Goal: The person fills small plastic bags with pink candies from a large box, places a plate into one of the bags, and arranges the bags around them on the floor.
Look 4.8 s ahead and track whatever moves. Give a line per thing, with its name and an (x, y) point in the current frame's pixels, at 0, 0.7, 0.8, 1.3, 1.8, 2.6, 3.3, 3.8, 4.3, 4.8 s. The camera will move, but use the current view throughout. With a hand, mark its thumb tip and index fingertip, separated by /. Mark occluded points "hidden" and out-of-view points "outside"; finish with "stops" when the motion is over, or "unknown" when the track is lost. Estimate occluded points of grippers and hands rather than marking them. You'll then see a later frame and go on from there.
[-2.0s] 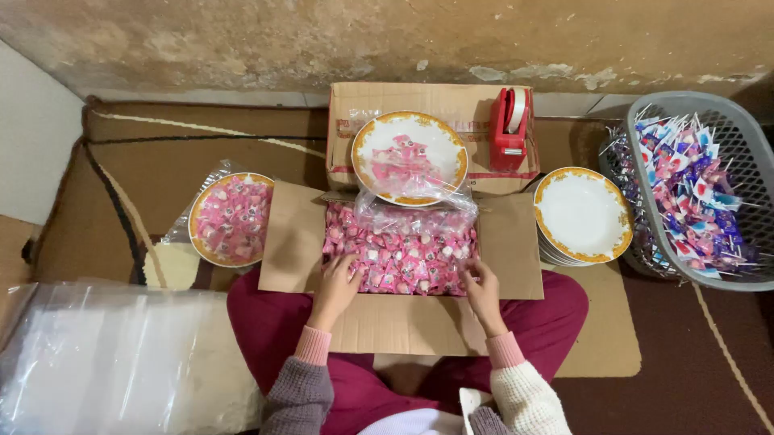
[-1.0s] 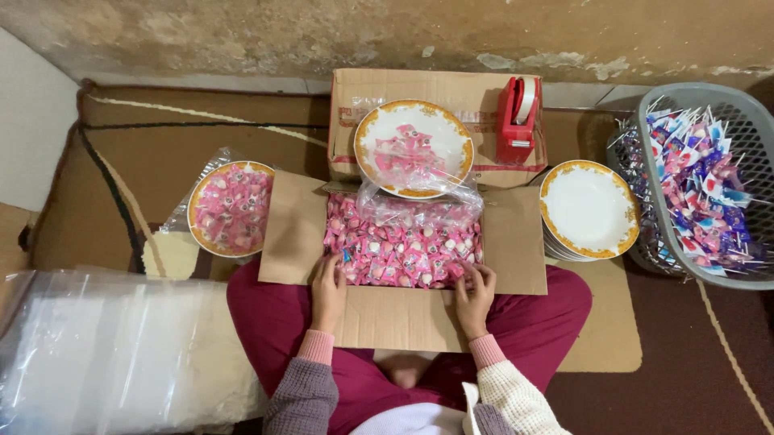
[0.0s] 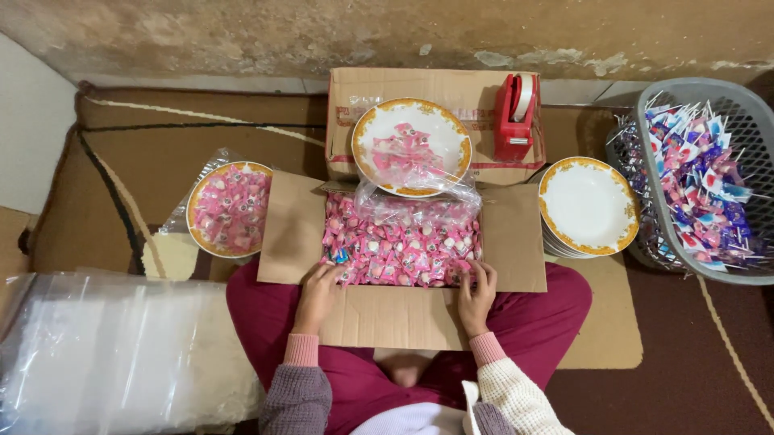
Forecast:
handful of pink candies: hidden hidden hidden (366, 237) (399, 173) hidden hidden hidden hidden hidden
handful of pink candies: hidden hidden hidden (479, 242) (443, 182) hidden hidden hidden hidden hidden
left hand: (336, 281)/(349, 268) (339, 284)/(344, 273) (338, 278)/(344, 271) (378, 244)/(387, 233) (413, 183)/(417, 178) (407, 228)/(410, 196) (373, 278)/(369, 256) (373, 280)/(365, 259) (370, 274)/(364, 247) (370, 268)/(366, 245)
right hand: (465, 268)/(469, 260) (464, 267)/(469, 259) (463, 267)/(468, 259) (472, 243)/(484, 234) (437, 193)/(435, 189) (446, 234)/(440, 220) (430, 277)/(441, 261) (434, 279)/(434, 260) (438, 277)/(443, 271) (439, 276)/(444, 271)

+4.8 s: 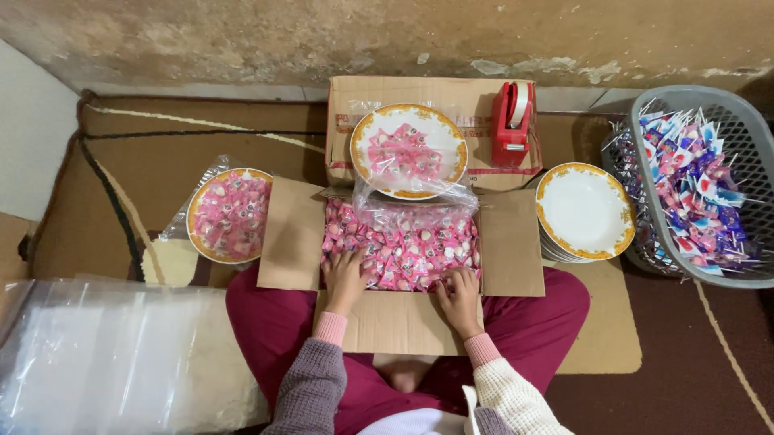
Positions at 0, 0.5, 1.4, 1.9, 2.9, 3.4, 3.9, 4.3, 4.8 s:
handful of pink candies: hidden hidden (340, 274) (398, 215) hidden hidden hidden hidden hidden
handful of pink candies: hidden hidden (466, 279) (442, 219) hidden hidden hidden hidden hidden
left hand: (370, 274)/(365, 250) (367, 290)/(363, 274) (350, 275)/(345, 265) (413, 222)/(406, 206) (369, 292)/(364, 265) (358, 284)/(360, 272) (346, 269)/(347, 262) (347, 273)/(350, 265) (349, 275)/(351, 263)
right hand: (438, 281)/(443, 276) (438, 281)/(443, 276) (452, 276)/(460, 272) (432, 223)/(437, 202) (440, 290)/(447, 264) (447, 283)/(451, 262) (449, 281)/(455, 270) stops

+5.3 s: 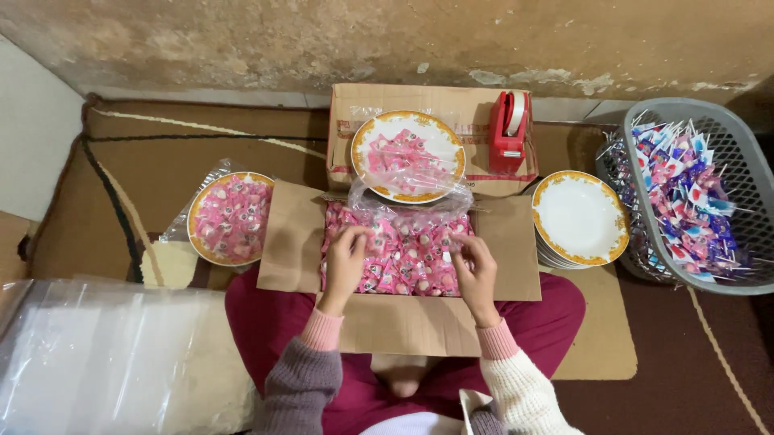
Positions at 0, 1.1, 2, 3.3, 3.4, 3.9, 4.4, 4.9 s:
handful of pink candies: hidden hidden hidden hidden hidden (338, 273) (398, 208) hidden
handful of pink candies: hidden hidden hidden hidden hidden (465, 276) (444, 215) hidden
left hand: (367, 240)/(376, 239) (410, 211)/(407, 194) (374, 288)/(368, 264) (354, 274)/(355, 266) (351, 273)/(352, 265) (346, 269)/(344, 260) (400, 207)/(403, 202) (406, 216)/(406, 193)
right hand: (450, 249)/(450, 238) (428, 213)/(428, 197) (439, 287)/(442, 270) (449, 285)/(448, 272) (449, 285)/(448, 273) (460, 270)/(469, 260) (442, 212)/(441, 209) (436, 216)/(427, 206)

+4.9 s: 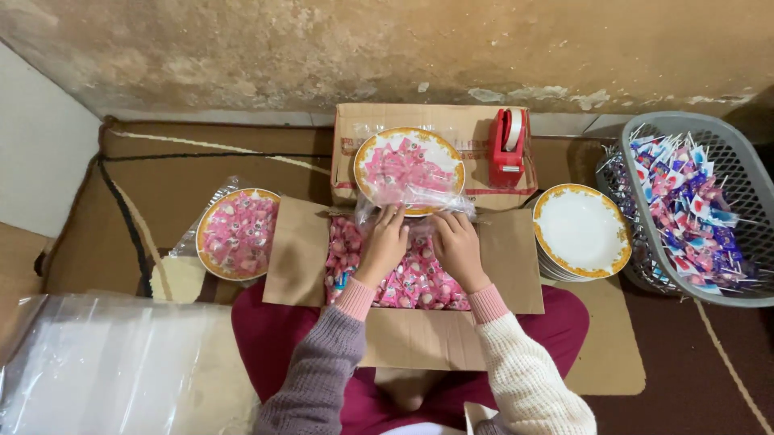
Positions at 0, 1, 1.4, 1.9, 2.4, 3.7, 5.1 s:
left hand: (407, 229)/(407, 207) (386, 297)/(386, 282) (369, 290)/(370, 278) (357, 285)/(357, 275) (356, 286)/(346, 269) (407, 212)/(405, 217) (386, 294)/(387, 276)
right hand: (437, 229)/(428, 219) (430, 296)/(431, 286) (445, 292)/(444, 284) (444, 290)/(450, 278) (446, 292)/(447, 287) (420, 211)/(419, 208) (420, 290)/(423, 281)

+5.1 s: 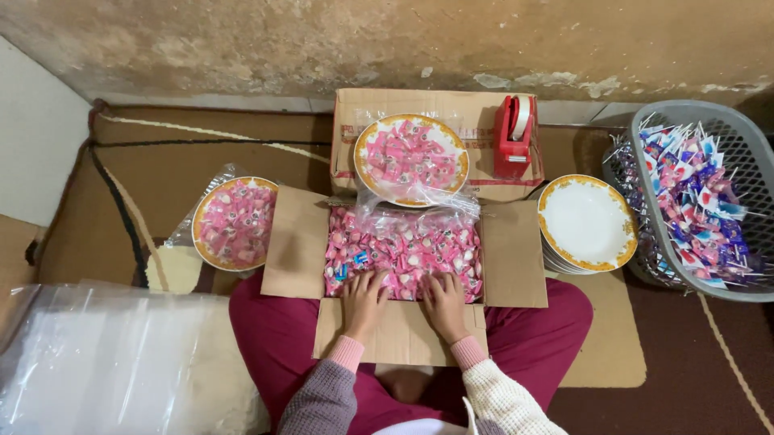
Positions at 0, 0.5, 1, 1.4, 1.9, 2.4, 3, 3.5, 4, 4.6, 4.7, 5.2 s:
handful of pink candies: hidden hidden hidden (367, 272) (397, 187) hidden hidden hidden hidden hidden hidden hidden
left hand: (387, 289)/(388, 271) (372, 277)/(374, 263) (371, 277)/(371, 265) (383, 271)/(378, 259) (409, 197)/(403, 186) (415, 194)/(410, 187) (412, 239)/(417, 225) (392, 240)/(374, 222) (398, 250)/(387, 230) (384, 271)/(382, 255) (381, 270)/(384, 255) (374, 265)/(376, 254)
right hand: (422, 285)/(424, 276) (436, 280)/(436, 275) (436, 279)/(436, 274) (445, 272)/(444, 269) (430, 205)/(426, 201) (420, 196)/(424, 193) (446, 247)/(442, 240) (427, 231)/(440, 220) (406, 245)/(412, 232) (433, 269)/(444, 245) (438, 272)/(447, 245) (450, 274)/(455, 238)

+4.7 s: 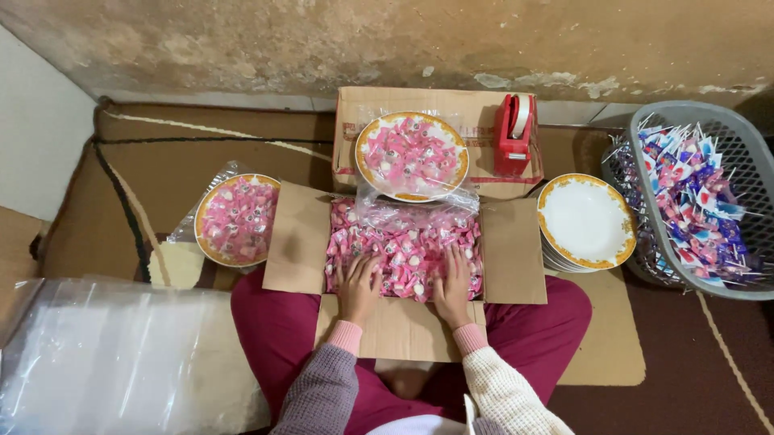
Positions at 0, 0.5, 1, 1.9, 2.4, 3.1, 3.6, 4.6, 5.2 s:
handful of pink candies: hidden hidden (361, 266) (406, 209) hidden hidden hidden hidden hidden
handful of pink candies: hidden hidden (459, 268) (440, 217) hidden hidden hidden hidden hidden
left hand: (379, 271)/(382, 256) (372, 265)/(374, 255) (375, 266)/(368, 256) (414, 215)/(418, 211) (420, 199)/(412, 184) (395, 264)/(400, 250) (386, 293)/(391, 273) (363, 275)/(358, 263) (371, 297)/(376, 286)
right hand: (436, 272)/(445, 246) (448, 275)/(453, 240) (455, 272)/(457, 263) (437, 222)/(435, 215) (418, 196)/(421, 191) (440, 272)/(443, 254) (426, 291)/(426, 270) (448, 286)/(448, 268) (445, 282)/(447, 270)

